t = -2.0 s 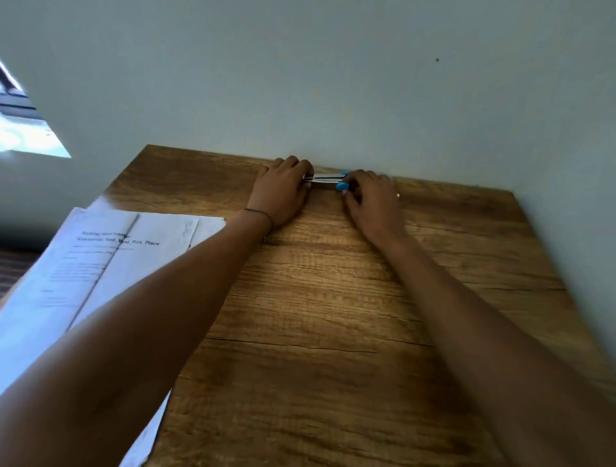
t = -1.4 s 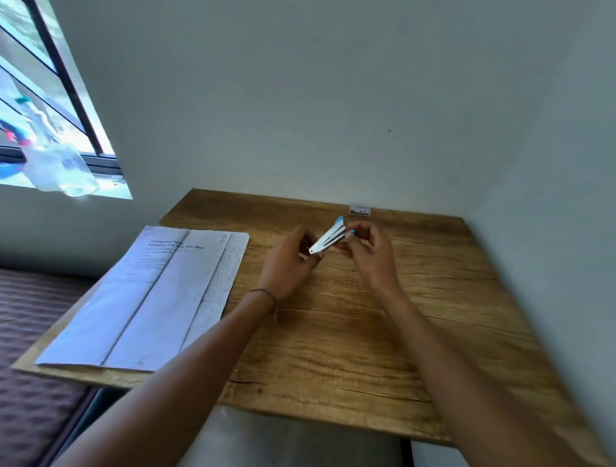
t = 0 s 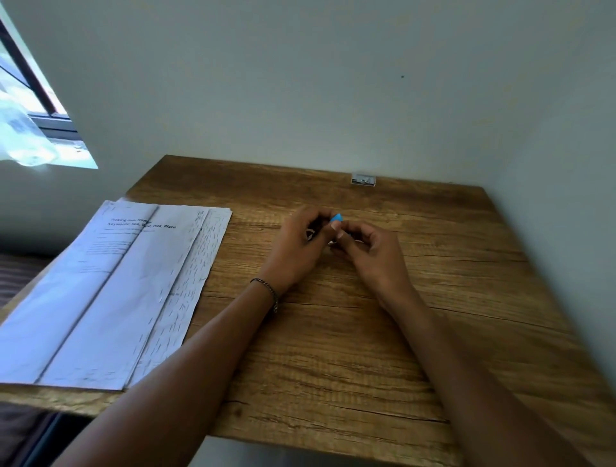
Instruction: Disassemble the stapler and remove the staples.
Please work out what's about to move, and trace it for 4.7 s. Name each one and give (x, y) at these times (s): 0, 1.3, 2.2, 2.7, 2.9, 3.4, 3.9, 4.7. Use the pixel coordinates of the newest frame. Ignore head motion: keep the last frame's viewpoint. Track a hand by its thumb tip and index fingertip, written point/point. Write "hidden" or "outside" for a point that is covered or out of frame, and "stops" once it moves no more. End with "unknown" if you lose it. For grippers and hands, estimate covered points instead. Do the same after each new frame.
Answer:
left hand: (337, 223)/(338, 218) (325, 209)/(327, 212) (283, 212)/(288, 209) (282, 228)/(282, 225) (283, 231)/(281, 227) (283, 231)/(283, 227) (350, 228)/(346, 222) (363, 235)/(360, 233)
right hand: (336, 229)/(333, 222) (336, 235)/(330, 233) (363, 227)/(362, 221) (359, 238)/(357, 228) (358, 240)/(356, 228) (360, 245)/(357, 232) (360, 248)/(361, 234) (359, 248)/(361, 238)

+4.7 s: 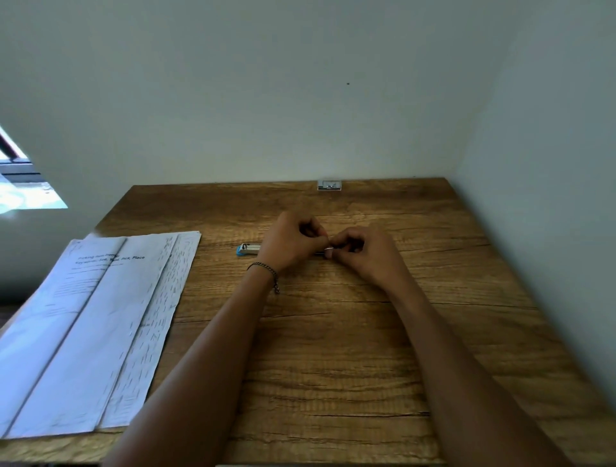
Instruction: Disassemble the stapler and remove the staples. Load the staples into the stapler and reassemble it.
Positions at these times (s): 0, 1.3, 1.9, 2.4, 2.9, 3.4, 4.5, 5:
small clear box of staples: (329, 185) (329, 185) (329, 185) (329, 185) (330, 184) (329, 184) (307, 255) (287, 294)
left hand: (328, 241)/(325, 239) (275, 234)/(289, 227) (260, 225)/(266, 213) (264, 221)/(269, 218) (260, 216)/(264, 217) (259, 215)/(263, 209) (238, 205)/(244, 221) (281, 308)/(285, 288)
right hand: (326, 253)/(328, 243) (328, 251)/(328, 240) (325, 233)/(325, 236) (324, 201)/(323, 196) (330, 194)/(329, 175) (330, 190)/(326, 179) (311, 261)/(301, 245) (292, 303)/(289, 282)

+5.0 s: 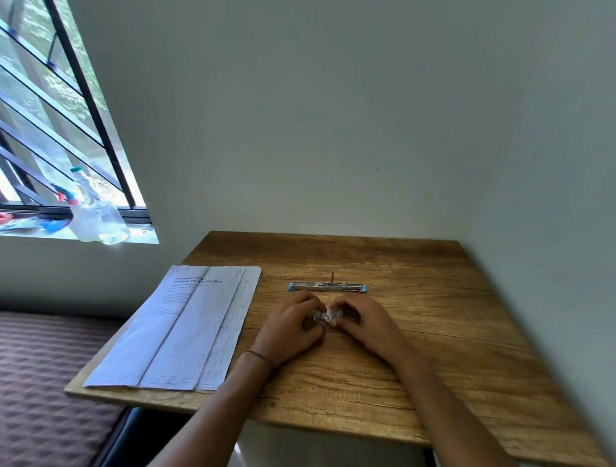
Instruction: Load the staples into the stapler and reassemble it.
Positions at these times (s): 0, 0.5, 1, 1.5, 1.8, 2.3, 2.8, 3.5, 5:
left hand: (323, 324)/(326, 310) (327, 323)/(338, 305) (326, 318)/(329, 313) (320, 304)/(323, 286) (315, 304)/(319, 296) (309, 306)/(322, 295) stops
right hand: (330, 322)/(329, 307) (337, 321)/(330, 309) (335, 324)/(332, 303) (334, 321)/(338, 288) (331, 321)/(336, 286) (335, 318)/(327, 312) (333, 316)/(322, 307) (332, 316)/(326, 310) (342, 285)/(343, 279)

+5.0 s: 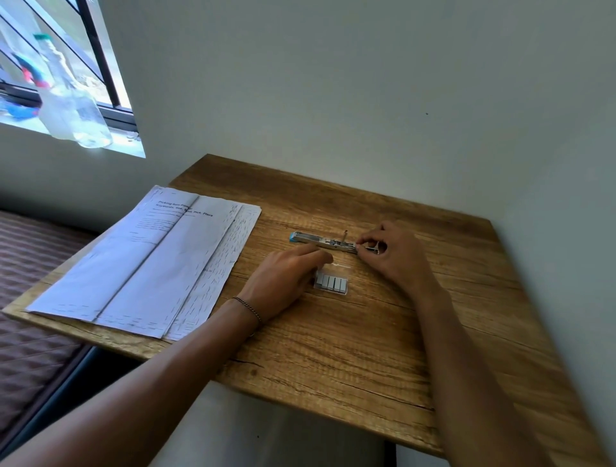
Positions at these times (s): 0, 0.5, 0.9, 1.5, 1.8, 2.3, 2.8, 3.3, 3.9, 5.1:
small clear box of staples: (331, 283) (332, 283) (335, 283) (332, 280) (334, 281) (361, 228) (384, 199) (387, 197) stops
left hand: (315, 267)/(332, 256) (316, 268)/(332, 256) (325, 272)/(332, 265) (325, 283)/(333, 277) (326, 284)/(333, 277) (313, 258)/(314, 253) (312, 257)/(313, 254) (313, 257)/(315, 251) (313, 258)/(314, 254) (340, 246)/(350, 228)
right hand: (356, 246)/(357, 239) (362, 239)/(360, 237) (339, 269)/(337, 269) (341, 286)/(340, 276) (339, 287)/(340, 278) (365, 242)/(367, 230) (391, 204)/(389, 199) (400, 202)/(392, 194) (393, 203)/(394, 191) (362, 254)/(357, 237)

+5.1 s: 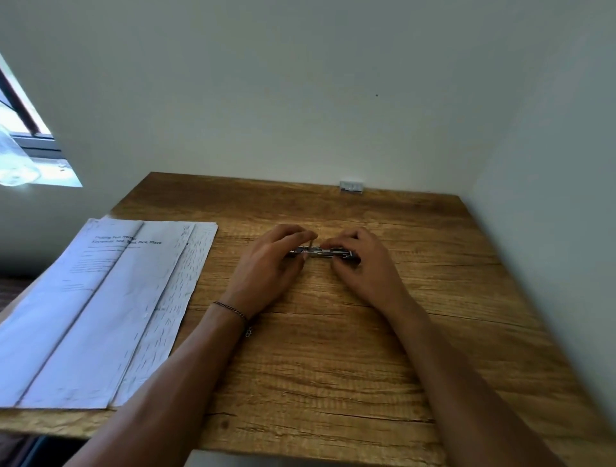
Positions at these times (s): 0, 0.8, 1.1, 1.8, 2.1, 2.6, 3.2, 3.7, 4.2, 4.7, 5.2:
metal stapler with blue ends: (308, 251) (308, 251) (308, 251) (298, 255) (298, 259) (298, 259) (291, 255) (298, 237) (299, 228) (311, 231) (307, 239)
left hand: (306, 254)/(314, 232) (302, 253)/(312, 232) (300, 253)/(311, 232) (305, 252)/(315, 248) (307, 254)/(314, 247) (306, 256)/(313, 254) (277, 260)/(279, 247) (289, 248)/(278, 215) (286, 234)/(268, 202) (304, 237)/(301, 219) (320, 253)/(311, 224)
right hand: (333, 257)/(324, 240) (334, 254)/(333, 246) (342, 250)/(343, 247) (331, 259)/(330, 248) (327, 261)/(328, 249) (327, 260)/(329, 249) (328, 255)/(325, 243) (343, 240)/(339, 228) (345, 235)/(344, 221) (327, 237)/(330, 219) (315, 242)/(328, 215)

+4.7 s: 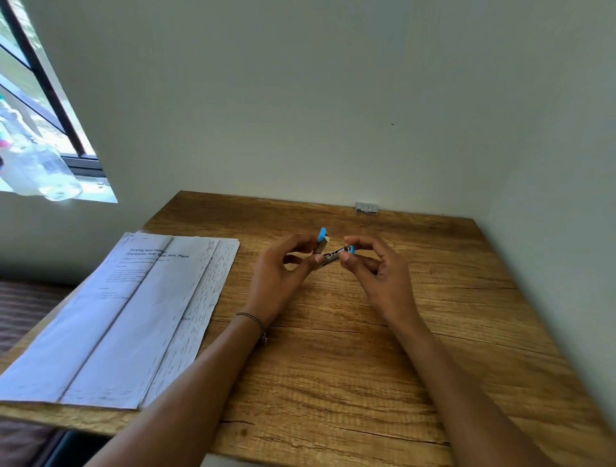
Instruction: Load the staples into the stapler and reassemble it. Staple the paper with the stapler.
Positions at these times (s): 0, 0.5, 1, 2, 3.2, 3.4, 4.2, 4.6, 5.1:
metal stapler with blue ends: (328, 250) (325, 257) (333, 262) (337, 259) (345, 268) (342, 270) (343, 265) (363, 255) (367, 261)
creased printed paper sheets: (125, 313) (125, 313) (125, 313) (125, 313) (147, 316) (151, 316) (167, 291) (282, 308) (292, 310)
left hand: (321, 256)/(319, 238) (337, 271)/(328, 244) (339, 278)/(339, 255) (342, 280)/(342, 261) (170, 250)/(133, 242) (171, 252)/(130, 236) (164, 202)/(160, 193) (261, 218)/(258, 222) (278, 235)/(273, 227)
right hand: (344, 256)/(347, 239) (332, 260)/(345, 236) (332, 264)/(342, 246) (331, 264)/(341, 251) (320, 275)/(336, 267) (316, 278)/(337, 271) (333, 256)/(332, 266) (374, 235)/(353, 246) (370, 237)/(357, 259)

